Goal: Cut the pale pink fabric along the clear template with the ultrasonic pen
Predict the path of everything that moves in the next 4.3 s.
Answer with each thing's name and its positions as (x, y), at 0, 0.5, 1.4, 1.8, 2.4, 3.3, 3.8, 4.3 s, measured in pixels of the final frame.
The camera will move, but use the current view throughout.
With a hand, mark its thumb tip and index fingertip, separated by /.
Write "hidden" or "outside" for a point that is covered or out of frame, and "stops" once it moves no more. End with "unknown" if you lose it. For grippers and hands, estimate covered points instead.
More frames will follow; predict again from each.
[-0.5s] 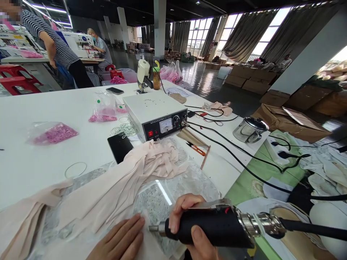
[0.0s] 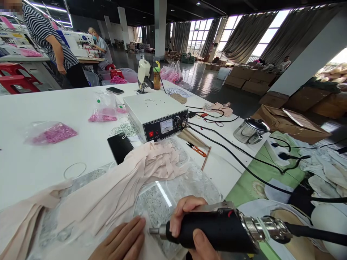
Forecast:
black ultrasonic pen: (213, 230) (208, 222) (191, 221) (192, 221) (208, 230) (203, 231) (215, 241) (219, 243)
right hand: (198, 230)/(186, 213) (200, 224)/(189, 206) (181, 221)/(175, 212) (182, 221)/(175, 211) (201, 227)/(191, 214) (192, 228)/(184, 219) (209, 241)/(197, 225) (205, 249)/(194, 229)

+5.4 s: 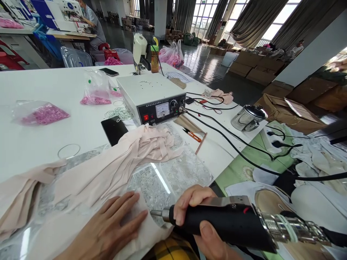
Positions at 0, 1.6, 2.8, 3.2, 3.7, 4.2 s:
black ultrasonic pen: (218, 220) (245, 255) (247, 240) (245, 234) (241, 237) (231, 231)
pale pink fabric piece: (87, 227) (82, 240) (81, 239) (84, 240) stops
left hand: (132, 223)/(149, 212) (139, 249)/(154, 229) (133, 228)/(145, 215) (125, 234)/(151, 219) (151, 239)/(161, 216) (161, 244)/(164, 216)
right hand: (204, 220)/(193, 207) (230, 259)/(212, 230) (237, 241)/(221, 221) (235, 239)/(221, 220) (238, 244)/(225, 229) (235, 247)/(221, 220)

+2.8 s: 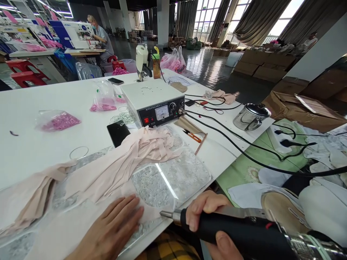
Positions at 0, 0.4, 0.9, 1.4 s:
black ultrasonic pen: (230, 230) (230, 226) (228, 230) (216, 222)
left hand: (133, 223)/(145, 211) (125, 228)/(149, 215) (150, 234)/(159, 213) (159, 240)/(163, 213)
right hand: (221, 232)/(208, 213) (221, 230)/(209, 213) (224, 237)/(212, 222) (219, 237)/(208, 212)

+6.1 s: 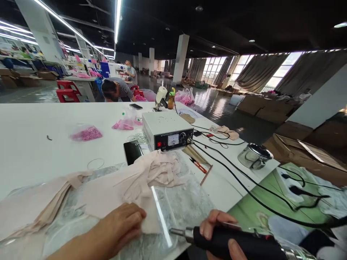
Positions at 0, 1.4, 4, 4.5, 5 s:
black ultrasonic pen: (233, 244) (216, 219) (202, 206) (195, 207) (194, 210)
pale pink fabric piece: (108, 199) (97, 220) (94, 211) stops
left hand: (138, 227)/(135, 235) (136, 234)/(153, 229) (137, 233)/(154, 224) stops
right hand: (233, 241)/(219, 225) (216, 211)/(206, 199) (196, 201)/(192, 196) (190, 204)/(184, 195) (183, 206)/(179, 202)

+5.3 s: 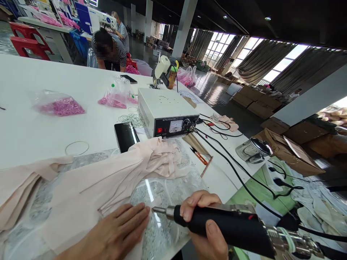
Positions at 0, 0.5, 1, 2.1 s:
black ultrasonic pen: (220, 225) (219, 228) (225, 225) (237, 238)
pale pink fabric piece: (73, 215) (73, 215) (73, 215) (72, 230)
left hand: (127, 232)/(154, 225) (125, 231)/(155, 225) (123, 234)/(153, 230) (127, 244)/(156, 232)
right hand: (210, 220)/(199, 208) (207, 221)/(198, 213) (212, 216)/(204, 204) (219, 226)/(214, 211)

